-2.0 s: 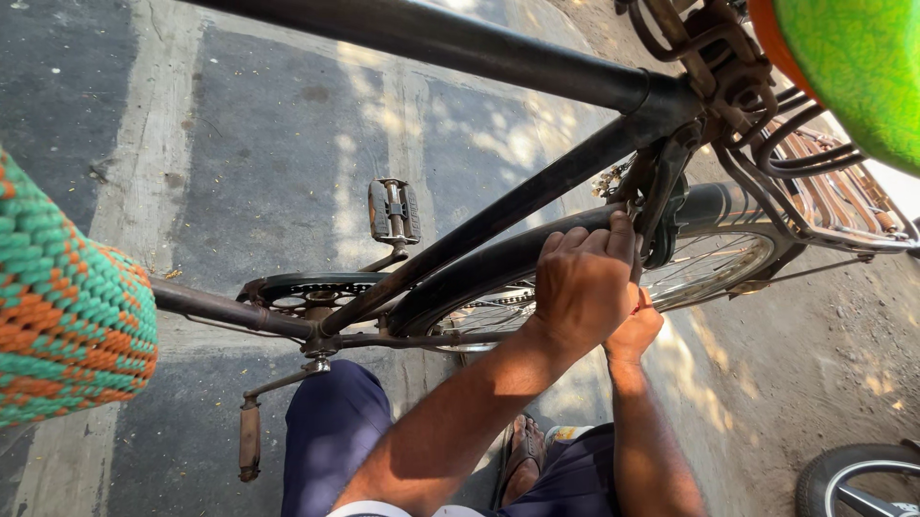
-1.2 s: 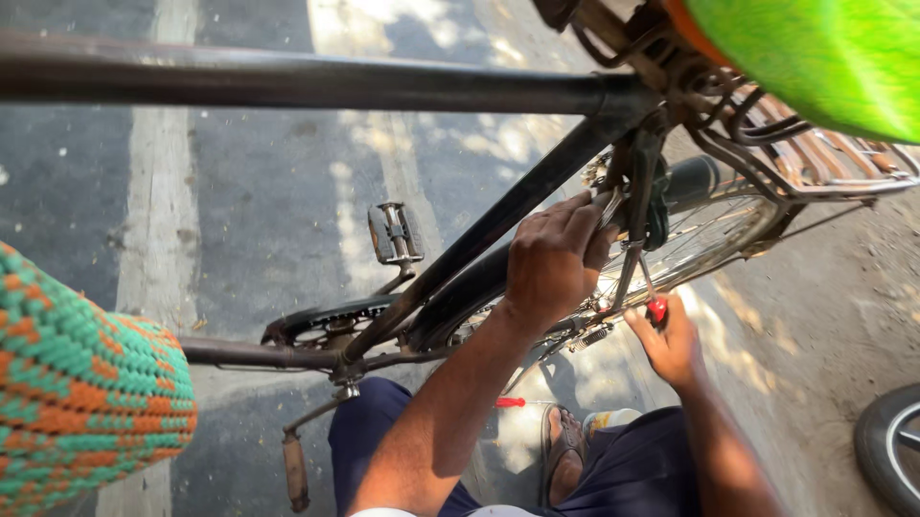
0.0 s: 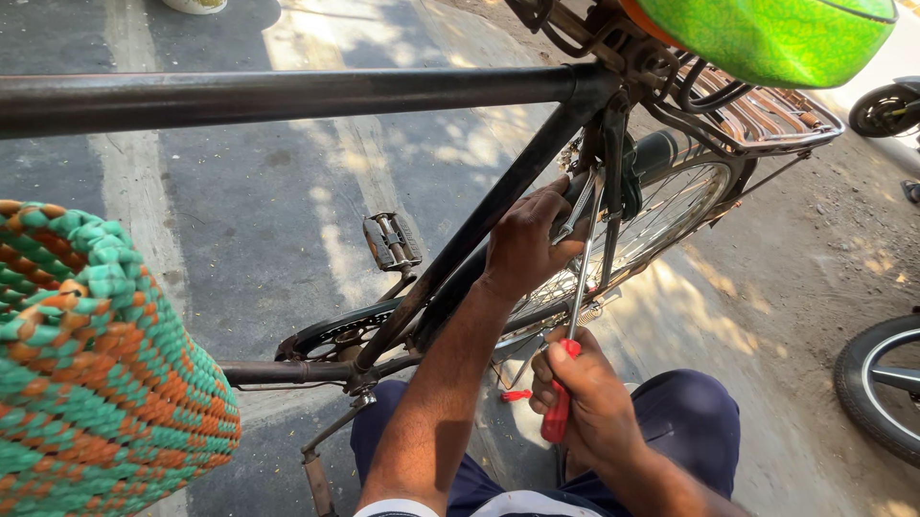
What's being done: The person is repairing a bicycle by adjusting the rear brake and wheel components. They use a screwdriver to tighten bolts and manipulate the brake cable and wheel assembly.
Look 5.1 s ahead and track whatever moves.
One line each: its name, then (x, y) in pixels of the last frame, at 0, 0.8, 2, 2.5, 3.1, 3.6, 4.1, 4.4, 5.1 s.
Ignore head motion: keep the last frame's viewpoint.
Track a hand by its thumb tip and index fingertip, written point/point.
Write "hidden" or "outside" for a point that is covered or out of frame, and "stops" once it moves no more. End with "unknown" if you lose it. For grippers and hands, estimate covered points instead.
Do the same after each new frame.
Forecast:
long red-handled screwdriver: (574, 325) (531, 305) (552, 310) (554, 310) (566, 347) (658, 343) (512, 383) (494, 408) (482, 425)
small steel spanner: (575, 211) (572, 213) (567, 190) (561, 184) hidden hidden hidden hidden hidden
left hand: (588, 233)/(563, 209) (580, 227)/(560, 211) (566, 208)/(558, 185) (561, 198)/(549, 171) (576, 244)/(567, 239) (600, 299)/(578, 267) (577, 239)/(548, 194) (567, 242)/(540, 194) (519, 209)/(492, 175)
right hand: (563, 346)/(549, 341) (542, 293)/(511, 297) (553, 299)/(530, 309) (558, 296)/(535, 308) (561, 354)/(547, 362) (605, 347)/(595, 347) (522, 405)/(528, 406) (505, 421)/(507, 416) (514, 424)/(513, 421)

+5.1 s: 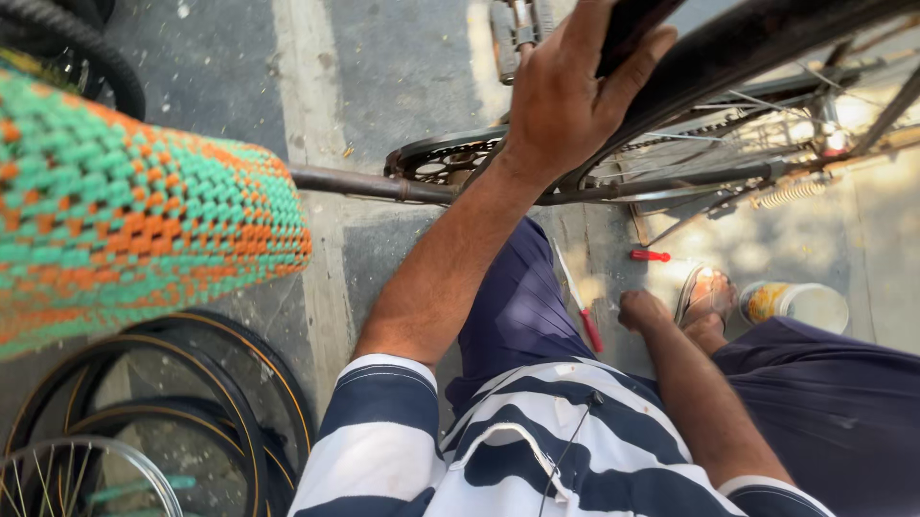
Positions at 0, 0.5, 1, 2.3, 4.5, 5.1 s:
long red-handled screwdriver: (581, 304) hidden hidden hidden (540, 320) (626, 275)
left hand: (666, 46)/outside (675, 60)/(645, 28) (655, 77)/(611, 59) (658, 69)/(603, 52) unknown
right hand: (615, 314)/(616, 310) (600, 288)/(605, 276) outside outside (553, 317)/(545, 302) (647, 298)/(639, 298)

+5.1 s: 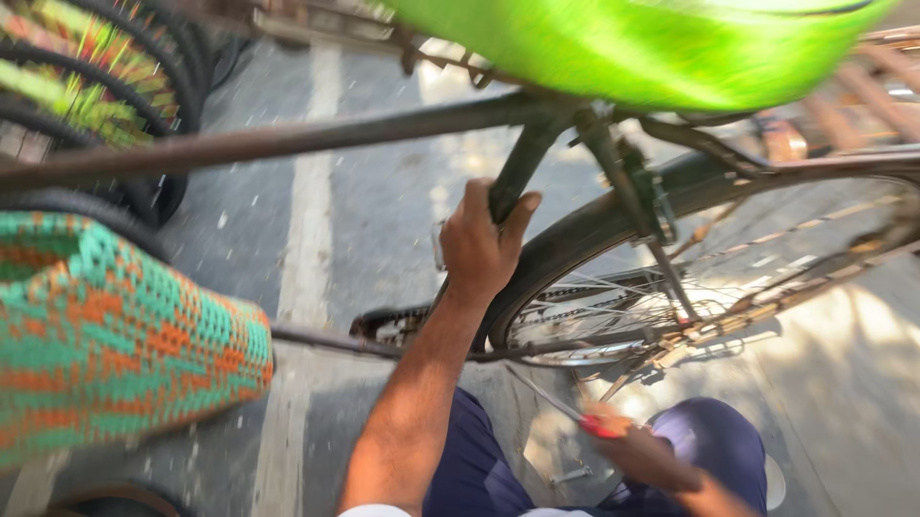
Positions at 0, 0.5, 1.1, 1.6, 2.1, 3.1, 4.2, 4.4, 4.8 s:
long red-handled screwdriver: (575, 415) (769, 382) (674, 377) (684, 362) (701, 371) (711, 357) (710, 346) (710, 347) (754, 349)
left hand: (539, 199)/(499, 193) (560, 215)/(523, 197) (562, 219)/(524, 198) (580, 222)/(529, 190) (710, 226)/(776, 155) (642, 227)/(659, 189) (611, 162)/(609, 131) (607, 160)/(605, 136) (609, 179)/(592, 153)
right hand: (595, 437)/(590, 438) (788, 465)/(796, 417) (681, 449)/(685, 383) (714, 435)/(699, 369) (721, 436)/(705, 370) (736, 417)/(711, 356) (731, 403)/(712, 343) (730, 403)/(711, 344) (784, 442)/(786, 368)

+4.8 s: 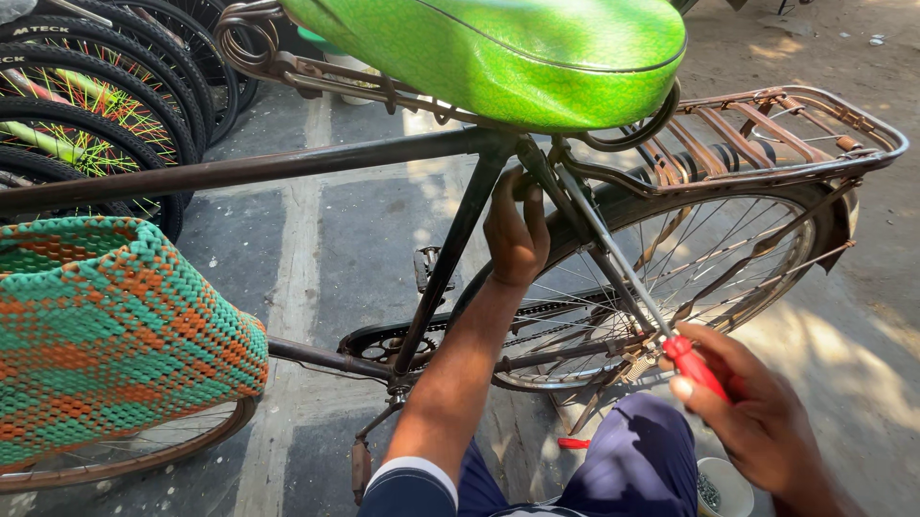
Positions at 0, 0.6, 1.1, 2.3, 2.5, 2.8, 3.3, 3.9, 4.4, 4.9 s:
long red-handled screwdriver: (658, 319) (730, 314) outside (376, 234) (296, 234) (501, 238) (340, 321) (353, 300) (438, 290) (546, 416)
left hand: (539, 194)/(525, 175) (525, 192)/(477, 156) (538, 203)/(485, 164) unknown
right hand: (684, 388)/(685, 333) (751, 371)/(743, 315) (885, 192)/(895, 166) (606, 148)/(611, 124) (613, 151)/(628, 143) (617, 155)/(629, 147) (616, 149)/(635, 149) (610, 157)/(629, 146) (638, 165)/(643, 167) (556, 444)/(553, 443)

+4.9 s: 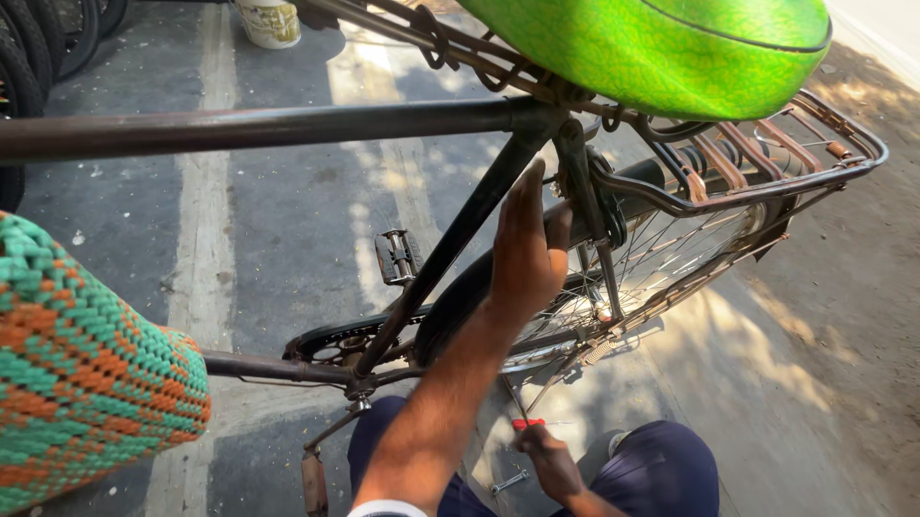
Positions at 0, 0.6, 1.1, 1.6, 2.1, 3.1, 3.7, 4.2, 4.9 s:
long red-handled screwdriver: (523, 416) (480, 497) stops
left hand: (567, 213)/(545, 164) (573, 198)/(568, 175) (560, 198)/(559, 183) (552, 200)/(557, 181) (552, 180)/(554, 189) (554, 187)/(553, 185) (550, 200)/(559, 193) (544, 199)/(559, 190) (543, 199)/(558, 192)
right hand: (526, 442)/(522, 440) (538, 399)/(538, 369) (578, 199)/(603, 150) (573, 197)/(600, 157) (575, 188)/(602, 168) (582, 194)/(603, 169) (576, 197)/(608, 157) (563, 201)/(559, 177) (553, 198)/(553, 181)

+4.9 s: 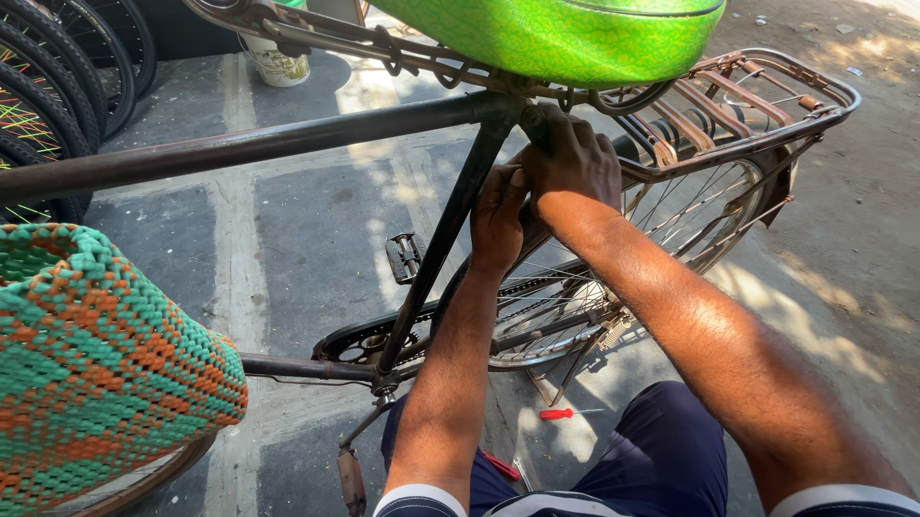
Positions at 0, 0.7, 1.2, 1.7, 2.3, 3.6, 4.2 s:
left hand: (519, 177)/(534, 168) (520, 177)/(534, 170) (519, 176)/(534, 168) (518, 175)/(532, 166) (515, 174)/(529, 170) (533, 174)/(528, 153) (561, 174)/(542, 133)
right hand: (528, 175)/(526, 158) (534, 179)/(525, 157) (534, 178)/(521, 154) (532, 169)/(529, 155) (532, 173)/(523, 152) (591, 212)/(570, 165) (577, 202)/(599, 159)

